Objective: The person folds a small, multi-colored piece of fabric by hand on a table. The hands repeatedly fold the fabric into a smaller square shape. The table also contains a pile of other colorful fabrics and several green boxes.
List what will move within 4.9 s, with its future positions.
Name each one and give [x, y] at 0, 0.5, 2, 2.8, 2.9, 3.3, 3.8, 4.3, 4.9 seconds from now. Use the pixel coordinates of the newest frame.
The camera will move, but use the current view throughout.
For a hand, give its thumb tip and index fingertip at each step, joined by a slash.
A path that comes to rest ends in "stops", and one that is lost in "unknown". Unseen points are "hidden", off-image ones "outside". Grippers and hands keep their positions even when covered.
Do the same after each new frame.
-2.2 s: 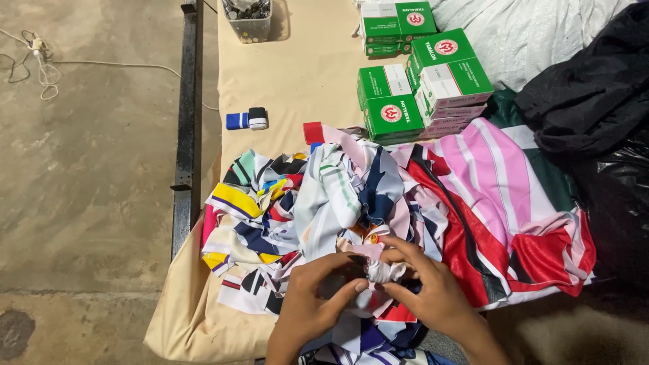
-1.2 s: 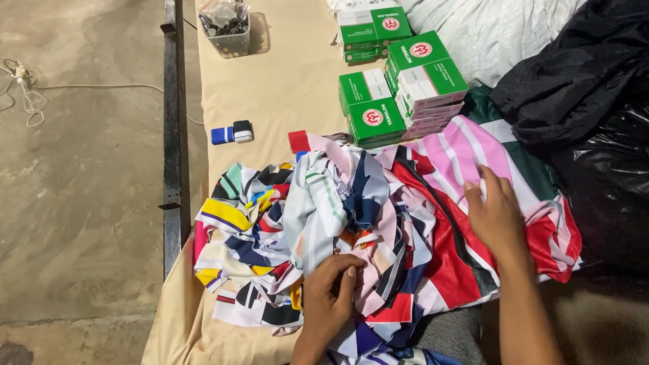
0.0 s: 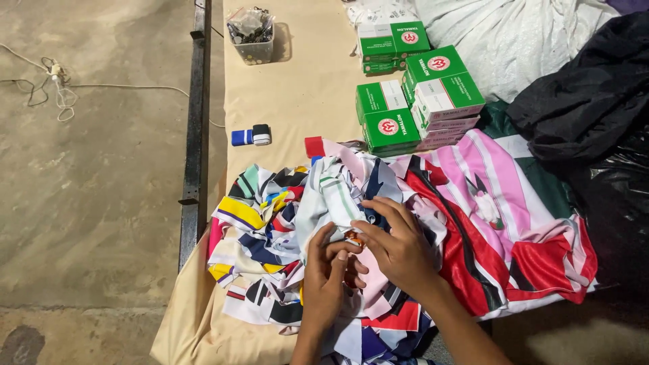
white fabric strip with green stripes: [338, 206] [347, 227] [355, 254] [351, 238] [352, 237] [362, 248] [362, 250] [364, 259] [350, 252]
left hand: [342, 251]/[333, 225] [355, 261]/[366, 252] [339, 235]/[347, 230] [324, 225]/[335, 226] [328, 227]/[347, 232] [330, 222]/[332, 203] [334, 240]/[338, 216] [331, 229]/[306, 204] [363, 289]/[375, 264]
right hand: [364, 231]/[354, 222] [375, 268]/[361, 254] [380, 316]/[373, 299] [374, 280]/[377, 255] [364, 285]/[371, 254] [390, 274]/[379, 268] [393, 269]/[381, 254] [416, 285]/[397, 278] [382, 290]/[371, 288]

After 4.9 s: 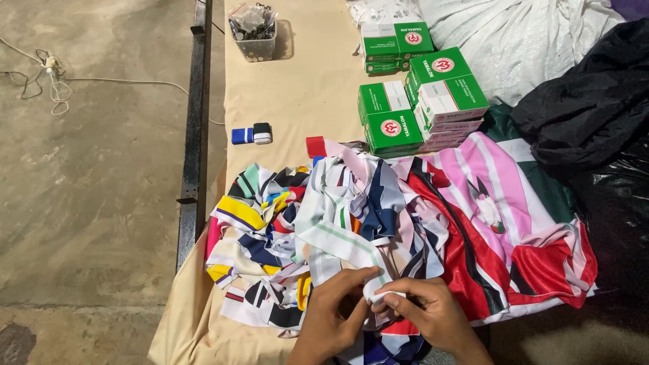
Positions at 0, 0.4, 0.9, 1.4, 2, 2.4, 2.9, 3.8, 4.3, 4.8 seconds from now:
white fabric strip with green stripes: [355, 259] [352, 262] [345, 262] [343, 259] [348, 263] [351, 270] [360, 271] [369, 286] [368, 283] [363, 265]
left hand: [367, 296]/[380, 271] [385, 302]/[380, 310] [370, 291]/[367, 300] [373, 289]/[369, 288] [371, 291]/[366, 289] [367, 288]/[360, 267] [371, 284]/[371, 277] [365, 284]/[369, 284] [364, 282]/[366, 276] [367, 281]/[367, 274]
right hand: [386, 298]/[374, 294] [412, 290]/[388, 276] [385, 294]/[376, 281] [383, 287]/[376, 277] [384, 296]/[381, 288] [384, 287]/[381, 278] [384, 284]/[382, 264] [378, 291]/[372, 277] [380, 287]/[375, 264] [378, 285]/[371, 277]

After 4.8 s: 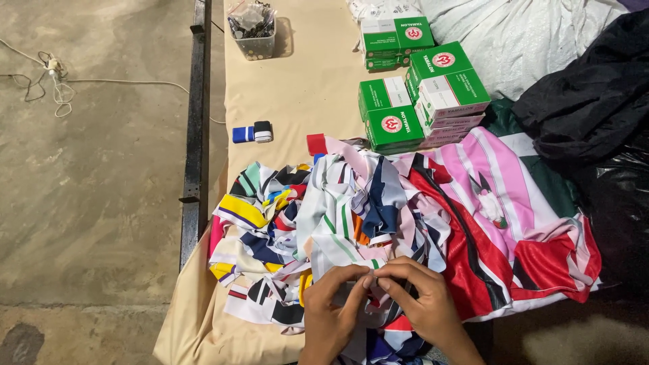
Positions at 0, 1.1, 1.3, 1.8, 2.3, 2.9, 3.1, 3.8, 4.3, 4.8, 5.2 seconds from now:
white fabric strip with green stripes: [365, 262] [369, 263] [369, 264] [369, 263] [367, 268] [372, 269] [369, 271] [381, 279] [371, 269] [371, 266] [373, 263]
left hand: [369, 278]/[369, 270] [372, 283]/[369, 272] [374, 283]/[369, 272] [372, 282]/[367, 272] [372, 284]/[367, 274] [369, 286]/[369, 276] [371, 286]/[370, 277] [377, 289]/[375, 282] [367, 276]/[364, 272] [368, 282]/[374, 277] [374, 282]/[374, 272]
right hand: [381, 281]/[374, 273] [383, 276]/[377, 262] [385, 276]/[376, 262] [384, 278]/[377, 263] [384, 277]/[379, 269] [385, 279]/[381, 270] [388, 280]/[381, 271] [393, 286]/[391, 253] [387, 286]/[390, 262] [385, 285]/[379, 274] [386, 282]/[378, 267]

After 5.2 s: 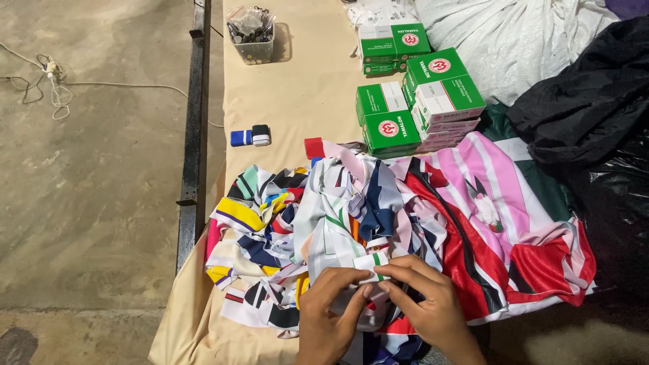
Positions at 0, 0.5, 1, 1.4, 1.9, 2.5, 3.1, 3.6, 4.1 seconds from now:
white fabric strip with green stripes: [370, 266] [367, 267] [363, 274] [368, 281] [366, 270] [360, 268] [362, 269] [361, 267] [364, 273]
left hand: [370, 285]/[371, 275] [363, 282]/[363, 272] [361, 285]/[357, 280] [363, 292]/[367, 281] [366, 285]/[344, 250] [353, 279]/[358, 271] [362, 280]/[361, 270] [360, 279]/[363, 275] [364, 282]/[366, 279]

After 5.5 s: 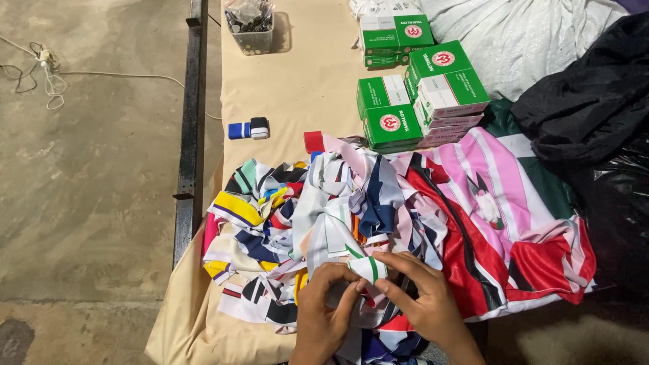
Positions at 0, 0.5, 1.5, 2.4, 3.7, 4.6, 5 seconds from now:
right hand: [378, 284]/[373, 253] [377, 284]/[372, 270] [381, 280]/[377, 265] [378, 273]/[373, 261] [389, 275]/[383, 261] [393, 276]/[388, 264] [375, 290]/[375, 258]

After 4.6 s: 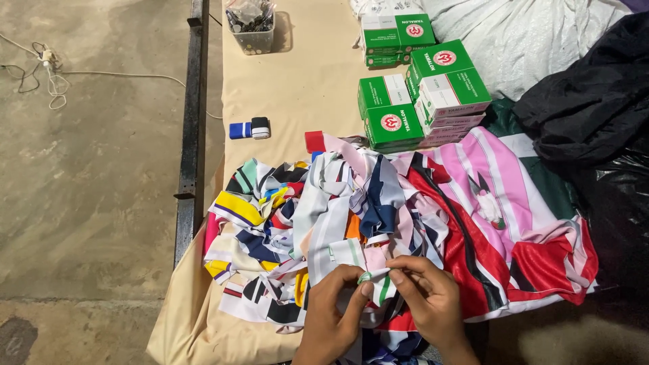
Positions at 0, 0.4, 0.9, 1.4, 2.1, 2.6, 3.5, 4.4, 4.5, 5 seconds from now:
white fabric strip with green stripes: [374, 277] [375, 274] [374, 275] [367, 271] [368, 264] [371, 266] [372, 272] [389, 216] [392, 209] [366, 222]
left hand: [369, 283]/[367, 283] [367, 284]/[363, 279] [365, 282]/[363, 281] [362, 279]/[364, 271] [361, 281]/[356, 273] [369, 282]/[367, 268] [365, 269]/[365, 268] [385, 232]/[373, 208] [388, 226]/[374, 200] [360, 230]/[364, 226]
right hand: [394, 277]/[388, 264] [376, 291]/[375, 258] [377, 289]/[376, 253] [380, 282]/[376, 257] [377, 284]/[373, 271] [377, 280]/[375, 265] [379, 281]/[374, 252] [397, 231]/[406, 201] [401, 226]/[414, 196] [376, 230]/[367, 221]

